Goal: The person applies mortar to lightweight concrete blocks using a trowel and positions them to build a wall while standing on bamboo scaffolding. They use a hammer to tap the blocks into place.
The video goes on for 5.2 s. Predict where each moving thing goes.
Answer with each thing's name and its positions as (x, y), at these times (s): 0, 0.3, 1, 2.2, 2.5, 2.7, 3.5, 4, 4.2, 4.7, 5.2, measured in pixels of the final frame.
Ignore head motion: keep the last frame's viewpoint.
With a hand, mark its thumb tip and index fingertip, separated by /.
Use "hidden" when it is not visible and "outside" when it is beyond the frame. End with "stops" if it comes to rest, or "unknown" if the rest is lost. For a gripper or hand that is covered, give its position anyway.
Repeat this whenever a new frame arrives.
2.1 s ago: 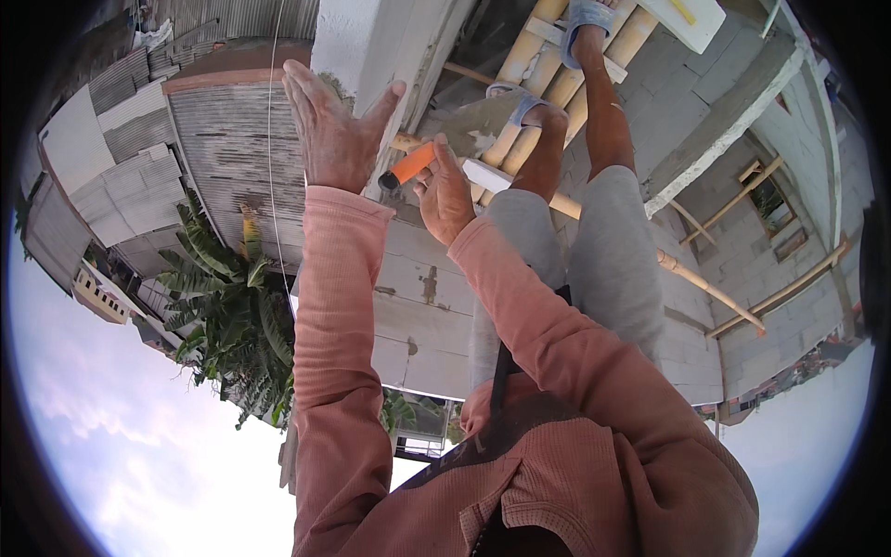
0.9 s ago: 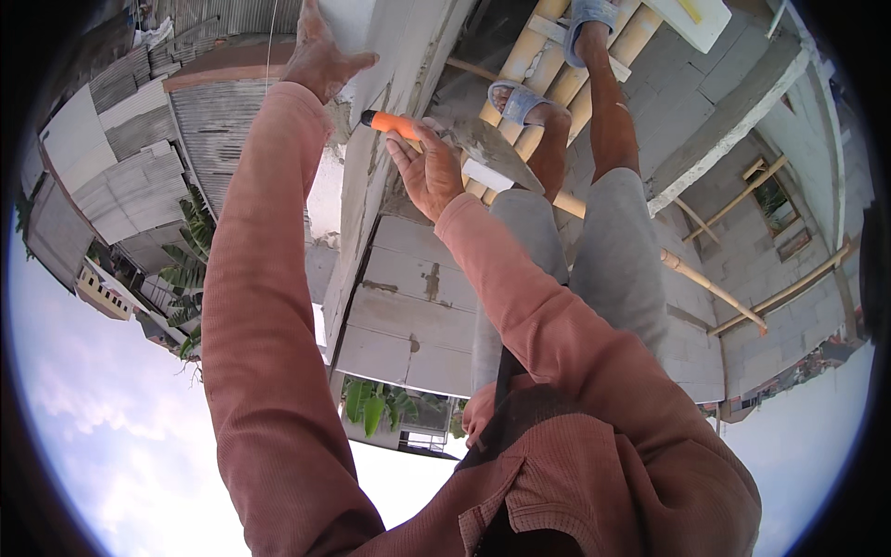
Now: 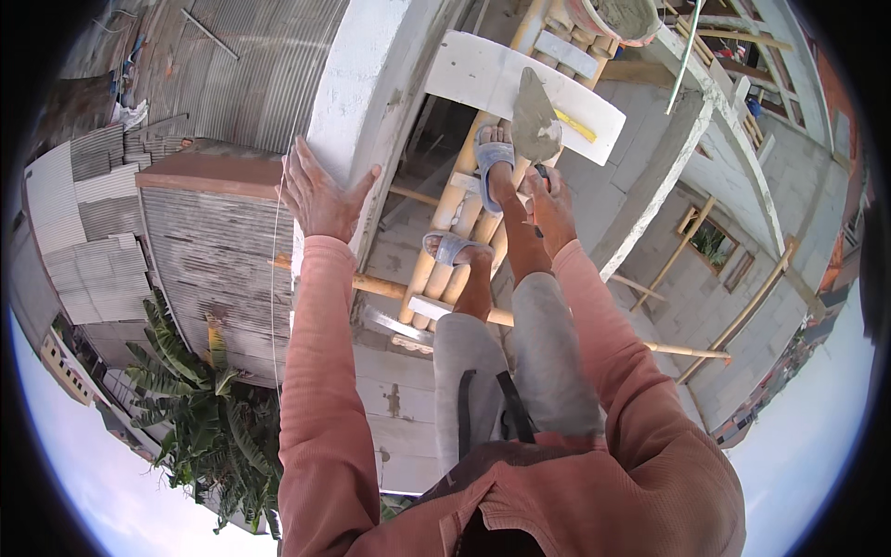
trowel with orange handle: (536, 136) (613, 98) (596, 54) (520, 21) (455, 32) (464, 25) (460, 12) (439, 9) (469, 32) (449, 79) (617, 73)
left hand: (370, 177)/(289, 144) (369, 133)/(299, 116) (359, 149)/(291, 135) (362, 144)/(294, 129) (367, 141)/(299, 128) (367, 139)/(297, 127) (366, 140)/(297, 126) (362, 144)/(291, 132) (358, 145)/(289, 129) (334, 119)/(285, 118) (335, 120)/(280, 123)
right hand: (524, 171)/(525, 175) (621, 120)/(610, 130) (618, 72)/(608, 88) (561, 50)/(555, 49) (477, 72)/(479, 50) (503, 60)/(496, 42) (491, 34)/(490, 39) (464, 28)/(465, 25) (493, 58)/(487, 76) (459, 94)/(436, 101) (588, 86)/(602, 77)

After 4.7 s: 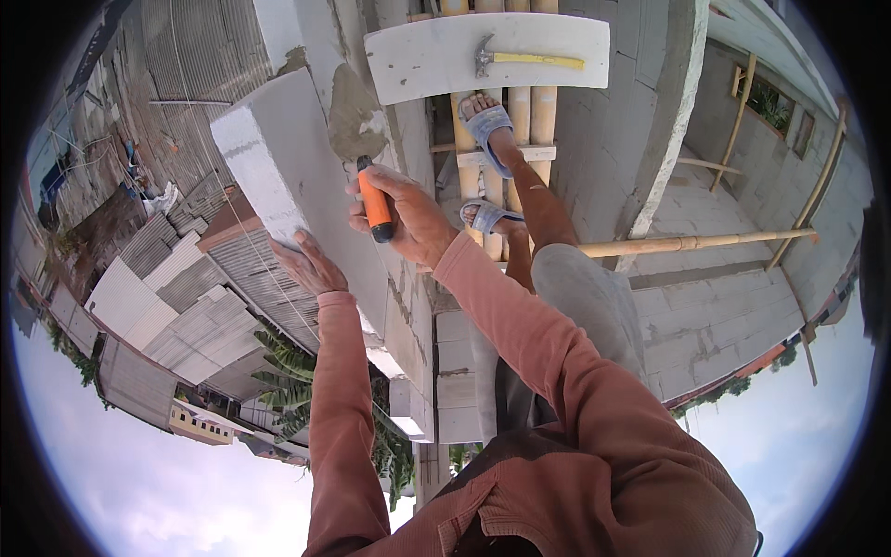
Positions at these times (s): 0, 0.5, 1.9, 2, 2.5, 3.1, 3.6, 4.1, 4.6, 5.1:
trowel with orange handle: (361, 146) outside (507, 41) (452, 87) (329, 159) (334, 139) (320, 133) (341, 175) (357, 220) (515, 171)
left hand: (297, 236)/(269, 233) (300, 231)/(268, 237) (289, 242)/(257, 245) (289, 239)/(255, 244) (285, 237)/(257, 235) (286, 236)/(254, 241) (288, 235)/(254, 242) (285, 241)/(250, 248) (289, 232)/(255, 240) (361, 248)/(315, 258)
right hand: (375, 160)/(364, 171) (540, 16)/outside (523, 61)/(521, 48) (468, 117)/(474, 90) (354, 190)/(356, 171) (356, 144)/(353, 141) (345, 157)/(348, 141) (373, 192)/(372, 184) (372, 247)/(374, 235) (494, 184)/(499, 159)

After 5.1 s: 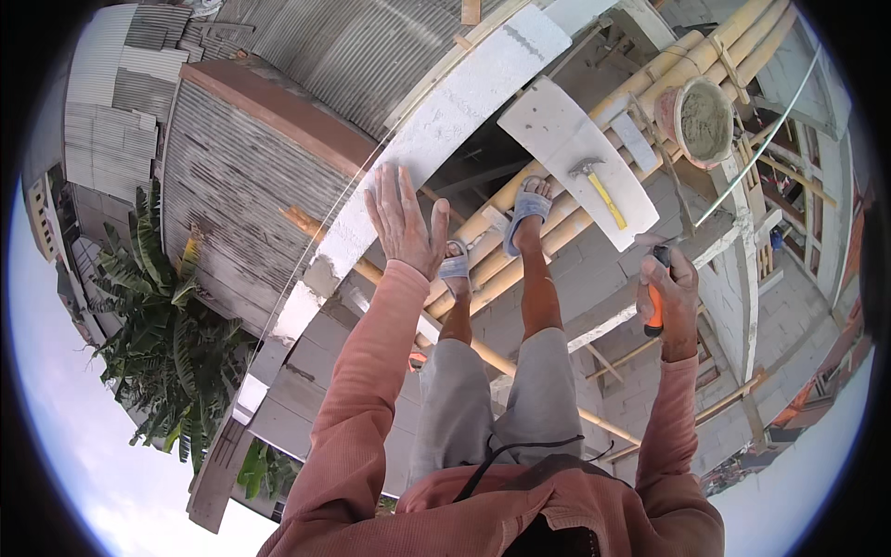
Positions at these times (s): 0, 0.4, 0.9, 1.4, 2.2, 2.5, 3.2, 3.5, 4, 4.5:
trowel with orange handle: (656, 259) outside (490, 30) (387, 135) (310, 240) (279, 272) (426, 311) (475, 316) (384, 301) (560, 278)
left hand: (440, 203)/(395, 168) (408, 231)/(354, 262) (417, 217)/(360, 256) (409, 217)/(360, 255) (415, 214)/(366, 249) (414, 213)/(367, 246) (360, 297)/(351, 274) (331, 293)/(293, 270) (351, 251)/(312, 198) (339, 250)/(303, 197)
right hand: (650, 256)/(639, 245) outside (516, 26)/(521, 22) (418, 112)/(431, 104) (332, 224)/(342, 213) (289, 247)/(313, 231) (528, 306)/(506, 312) (489, 326)/(469, 321) (375, 307)/(367, 310) (543, 279)/(532, 274)

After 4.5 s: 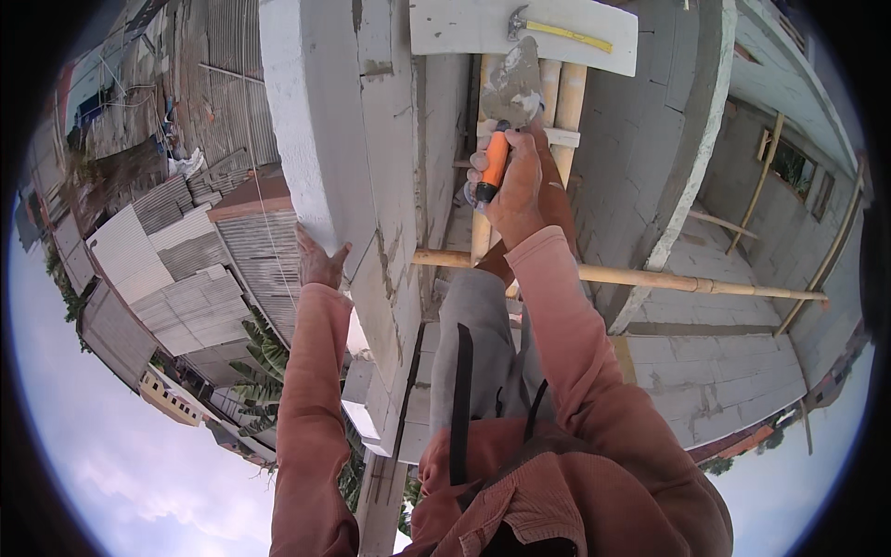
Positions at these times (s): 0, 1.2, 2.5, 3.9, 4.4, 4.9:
trowel with orange handle: (507, 111) outside outside stops
left hand: (347, 246)/(291, 223) (357, 274)/(306, 258) (395, 194)/(337, 203) (539, 328)/(527, 305) (499, 295)/(514, 306) (508, 269)/(510, 272)
right hand: (511, 133)/(498, 137) outside (592, 225)/(575, 180) (577, 252)/(570, 208) (579, 253)/(578, 205) (581, 197)/(588, 172)

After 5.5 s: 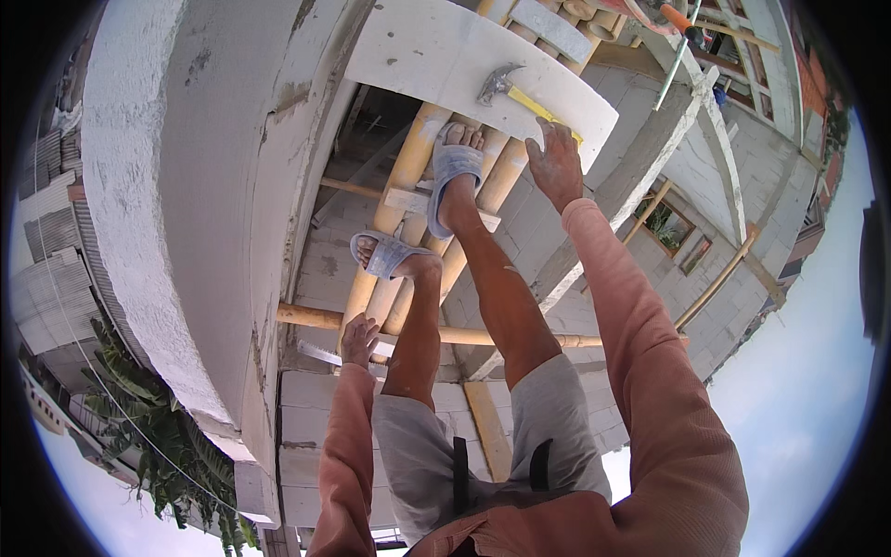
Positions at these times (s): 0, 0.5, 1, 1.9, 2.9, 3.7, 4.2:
claw hammer with yellow handle: (529, 103) (505, 114) (578, 249) (604, 247) (728, 79) outside outside
left hand: (360, 321)/(361, 316) (365, 364)/(366, 357) (377, 409)/(370, 394) (437, 454)/(379, 419) (480, 445)/(418, 410) (456, 445)/(421, 418) (461, 437)/(414, 418)
right hand: (528, 151)/(535, 128) (515, 133)/(522, 118) (554, 240)/(551, 250) (585, 282)/(580, 282) (726, 146)/(710, 169) outside outside

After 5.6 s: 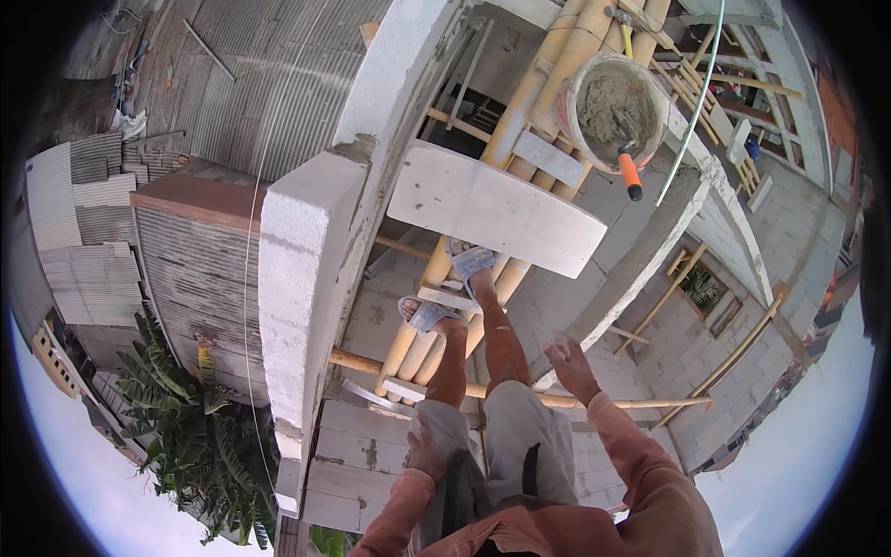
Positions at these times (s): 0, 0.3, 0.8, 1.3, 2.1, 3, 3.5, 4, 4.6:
left hand: (463, 448)/(414, 413) (459, 436)/(420, 399) (453, 429)/(416, 396) (448, 423)/(411, 391) (449, 423)/(414, 391) (462, 423)/(433, 398) (467, 422)/(448, 404) (479, 423)/(448, 403) (475, 421)/(442, 400)
right hand: (545, 350)/(554, 335) (478, 436)/(508, 385) (478, 421)/(500, 383) (474, 420)/(499, 385) (476, 417)/(498, 385) (494, 412)/(515, 373) (504, 408)/(522, 367) (499, 412)/(518, 371) (496, 415)/(515, 375)

